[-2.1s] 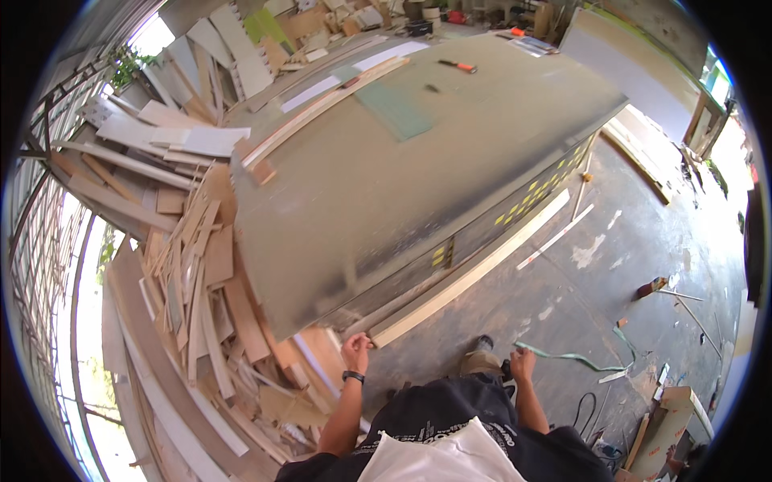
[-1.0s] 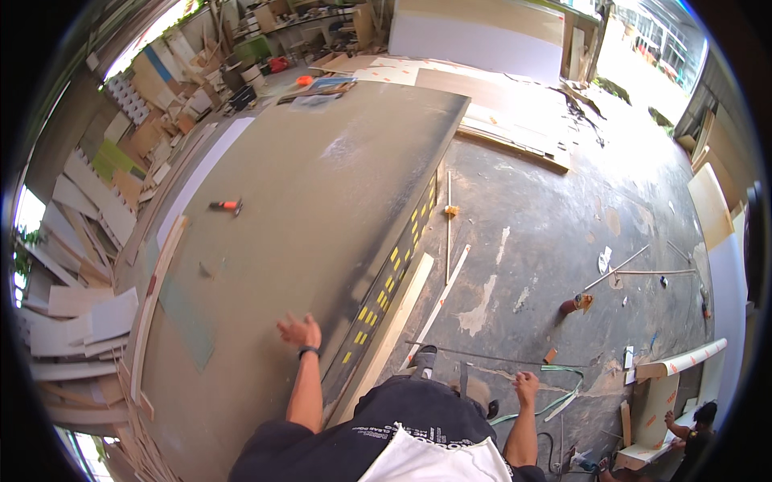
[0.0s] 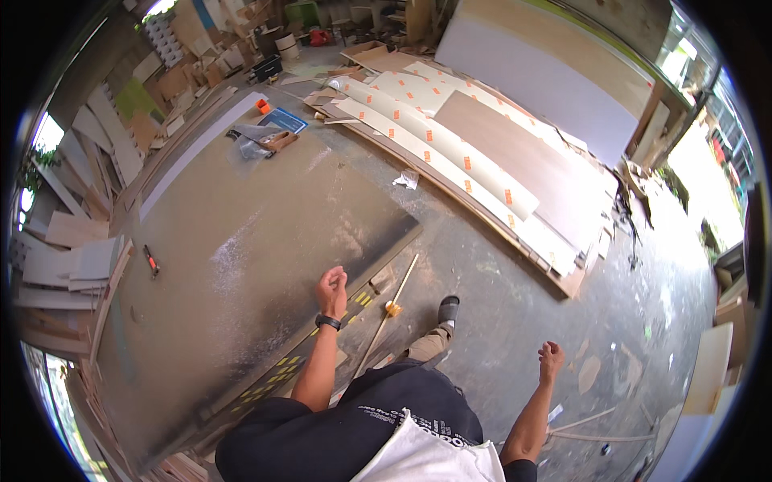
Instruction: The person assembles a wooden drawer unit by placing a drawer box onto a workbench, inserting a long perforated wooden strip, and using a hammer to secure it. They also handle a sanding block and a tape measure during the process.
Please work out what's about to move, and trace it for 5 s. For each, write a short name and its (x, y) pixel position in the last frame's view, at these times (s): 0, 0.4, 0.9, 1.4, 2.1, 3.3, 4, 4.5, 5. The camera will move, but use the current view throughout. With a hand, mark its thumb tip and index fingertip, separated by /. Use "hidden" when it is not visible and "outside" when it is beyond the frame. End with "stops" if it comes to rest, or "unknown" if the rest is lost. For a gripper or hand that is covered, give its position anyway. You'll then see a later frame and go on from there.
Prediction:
hand saw with wooden handle: (263, 136) (263, 136) (263, 136) (262, 132) (225, 66) (183, 85) (123, 152) (99, 198) (89, 245)
left hand: (343, 274)/(340, 268) (347, 190)/(343, 191) (311, 153)/(305, 162) (286, 160)/(269, 177) (256, 86)/(250, 86) (191, 103)/(189, 106) (124, 154)/(122, 158) (98, 204)/(98, 206) (96, 262)/(98, 263)
right hand: (545, 344)/(545, 343) (547, 295)/(546, 299) (538, 182)/(538, 185) (409, 99)/(409, 102) (348, 85)/(351, 89) (188, 88)/(190, 91) (135, 157)/(137, 159) (110, 209)/(112, 210) (102, 249)/(103, 251)

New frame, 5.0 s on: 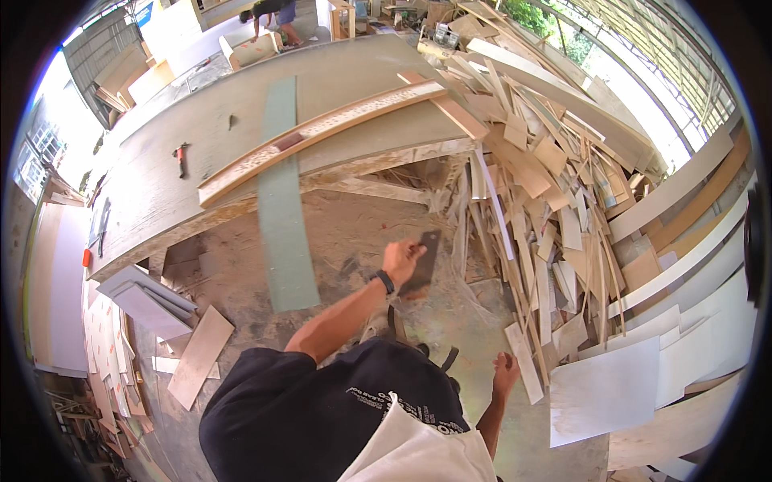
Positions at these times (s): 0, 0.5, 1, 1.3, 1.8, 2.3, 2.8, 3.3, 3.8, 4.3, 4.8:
hand saw with wooden handle: (421, 268) (438, 199) (434, 187) (433, 182) (430, 179) stops
long perforated wooden T-square: (320, 127) (320, 127) (320, 127) (320, 127) (320, 127) (345, 124) (360, 136) (376, 164) (357, 170) (309, 154) (157, 301)
reddish-brown sandpaper block: (288, 141) (288, 141) (288, 141) (288, 141) (288, 141) (288, 141) (289, 153) (258, 200) (352, 278) (294, 270) hidden
left hand: (424, 249)/(417, 248) (432, 181)/(425, 189) (426, 177)/(422, 183) (426, 175)/(424, 181) (428, 176)/(419, 180) (389, 202)/(389, 208) (299, 161)/(277, 168) (287, 166)/(279, 168) (352, 276)/(338, 274) (320, 370)/(281, 339) (179, 433)/(169, 437)
right hand: (502, 355)/(502, 355) (515, 330)/(512, 334) (522, 294)/(521, 299) (531, 256)/(529, 262) (493, 146)/(499, 145) (475, 142)/(484, 131) (504, 180)/(505, 177) (532, 237)/(527, 233) (516, 276)/(512, 264) (422, 354)/(435, 319) (293, 428)/(274, 415)

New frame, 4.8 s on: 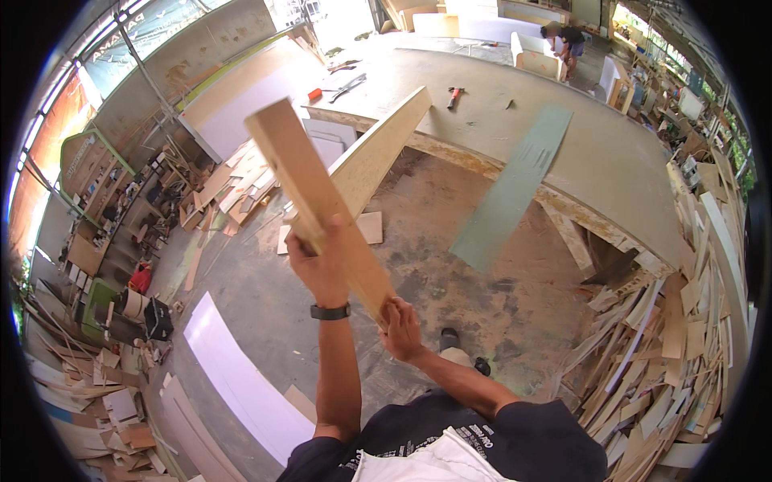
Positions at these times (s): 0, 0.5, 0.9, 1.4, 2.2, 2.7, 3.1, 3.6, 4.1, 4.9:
long perforated wooden T-square: (368, 163) (353, 177) (350, 163) (354, 141) (349, 111) (360, 95) (363, 91) (366, 97) (364, 89) (370, 88)
reddish-brown sandpaper block: hidden hidden hidden hidden hidden hidden hidden (310, 134) (306, 108) (379, 103)
orange and black hammer: (455, 98) (455, 98) (455, 98) (455, 98) (455, 98) (456, 96) (437, 101) (370, 95) stops
left hand: (337, 223)/(315, 220) (287, 246)/(280, 245) (261, 216)/(269, 220) (260, 186)/(253, 184) (304, 156)/(294, 153) (320, 133)/(309, 132) (317, 132)/(304, 134) (328, 136)/(311, 130) (320, 117)/(309, 109) (375, 106)/(374, 104)
right hand: (382, 326)/(388, 302) (367, 211)/(371, 214) (363, 177)/(364, 188) (330, 128)/(336, 138) (338, 109)/(339, 115) (453, 112)/(461, 111) (429, 115)/(434, 115) (368, 112)/(369, 111) (414, 134)/(415, 134) (474, 242)/(479, 247)

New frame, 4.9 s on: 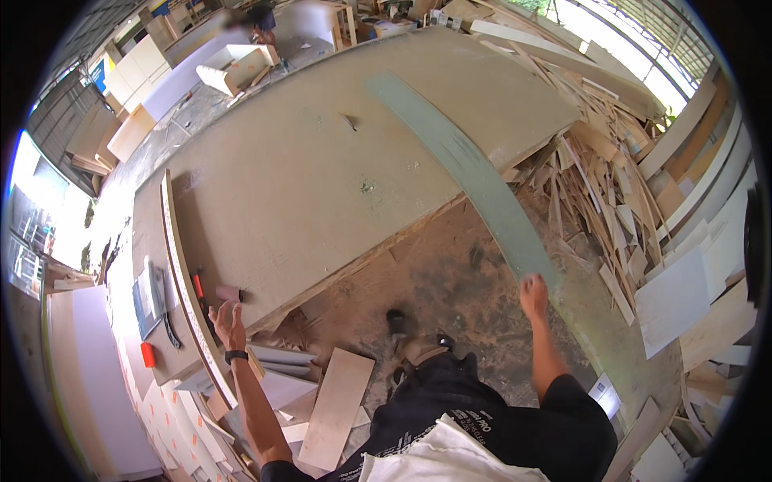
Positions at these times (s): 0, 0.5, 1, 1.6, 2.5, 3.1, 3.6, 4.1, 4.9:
long green laminate strip: (480, 183) (463, 169) (492, 165) (495, 170) (541, 159) (562, 142) (574, 88) (554, 123) (499, 132)
left hand: (238, 305)/(228, 302) (356, 267)/(358, 266) (438, 151)/(434, 153) (445, 166)/(416, 159) (504, 167)/(484, 156) (541, 148)/(538, 156) (575, 107)/(570, 116) (559, 144)/(559, 151) (521, 157)/(522, 164)
right hand: (524, 280)/(528, 277) (485, 186)/(498, 186) (533, 195)/(540, 199) (527, 192)/(535, 202) (582, 207)/(591, 222) (597, 189)/(601, 203) (608, 172)/(609, 184) (604, 181)/(608, 189) (560, 154)/(565, 162)

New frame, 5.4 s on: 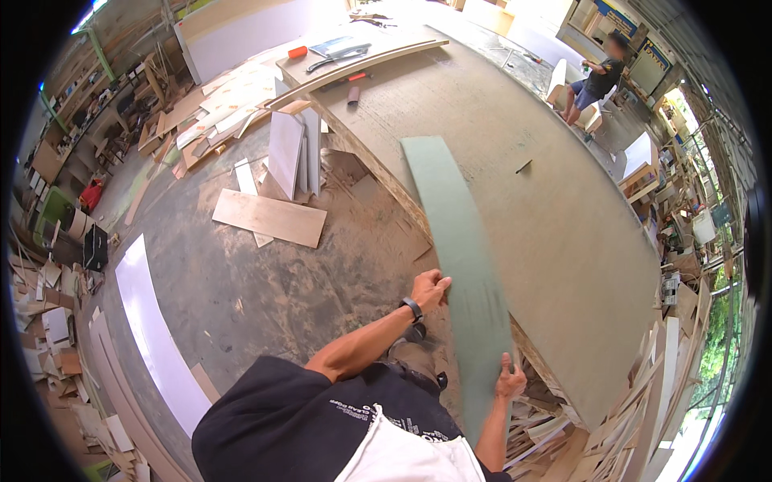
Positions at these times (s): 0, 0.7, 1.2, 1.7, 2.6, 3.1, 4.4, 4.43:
long green laminate strip: (470, 277) (478, 191) (498, 205) (568, 243) (590, 246) (587, 299) (613, 413) (617, 418)
left hand: (449, 278)/(445, 286) (438, 218)/(437, 226) (446, 226)/(444, 233) (502, 244)/(501, 249) (345, 217)/(344, 220) (312, 261)/(313, 264) (352, 370)/(347, 374) (357, 367)/(353, 372)
right hand: (505, 356)/(509, 378) (503, 297)/(510, 321) (499, 298)/(509, 327) (525, 355)/(511, 374) (586, 283)/(580, 305) (570, 344)/(557, 365) (596, 436)/(581, 450) (596, 443)/(581, 457)

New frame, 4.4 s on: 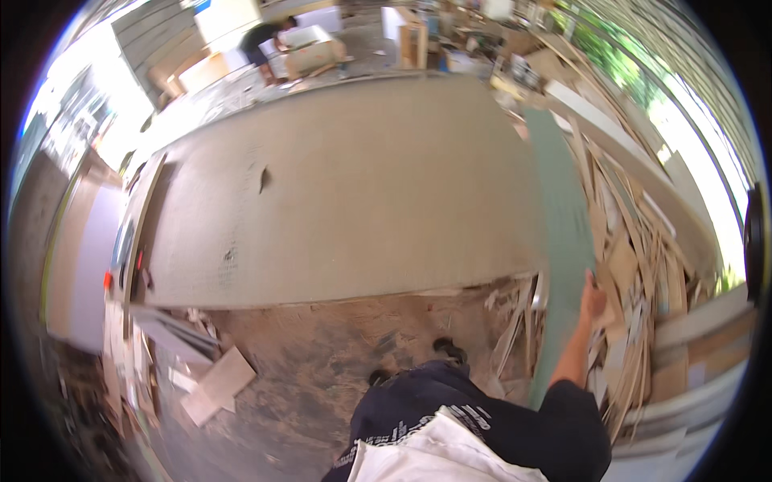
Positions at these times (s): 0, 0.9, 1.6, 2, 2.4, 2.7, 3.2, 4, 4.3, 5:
long perforated wooden T-square: (135, 235) (135, 235) (135, 235) (135, 235) (135, 235) (128, 259) (119, 255) (119, 250) (119, 250) (131, 258)
long green laminate strip: (567, 241) (563, 186) (563, 186) (563, 186) (563, 186) (563, 186) (563, 186) hidden hidden hidden
blue folder with plastic sleeves: (122, 245) (122, 245) (122, 245) (122, 245) (122, 245) (122, 245) (120, 242) (123, 240) (124, 239) (75, 289)
left hand: (338, 424)/(341, 430) (346, 425)/(354, 430) (251, 436)/(253, 437) (159, 368)/(149, 370) (119, 325)/(119, 323) (121, 275)/(124, 274) (129, 248)/(131, 245) (134, 254)/(130, 249) (132, 250)/(131, 246) (73, 309)/(71, 307)
right hand: (587, 269)/(591, 290) (438, 237)/(450, 225) (258, 286)/(260, 273) (179, 290)/(179, 280) (143, 298)/(149, 302) (140, 321)/(146, 317) (133, 320)/(138, 317) (133, 321)/(137, 317) (133, 320)/(137, 315) (142, 318)/(146, 312)

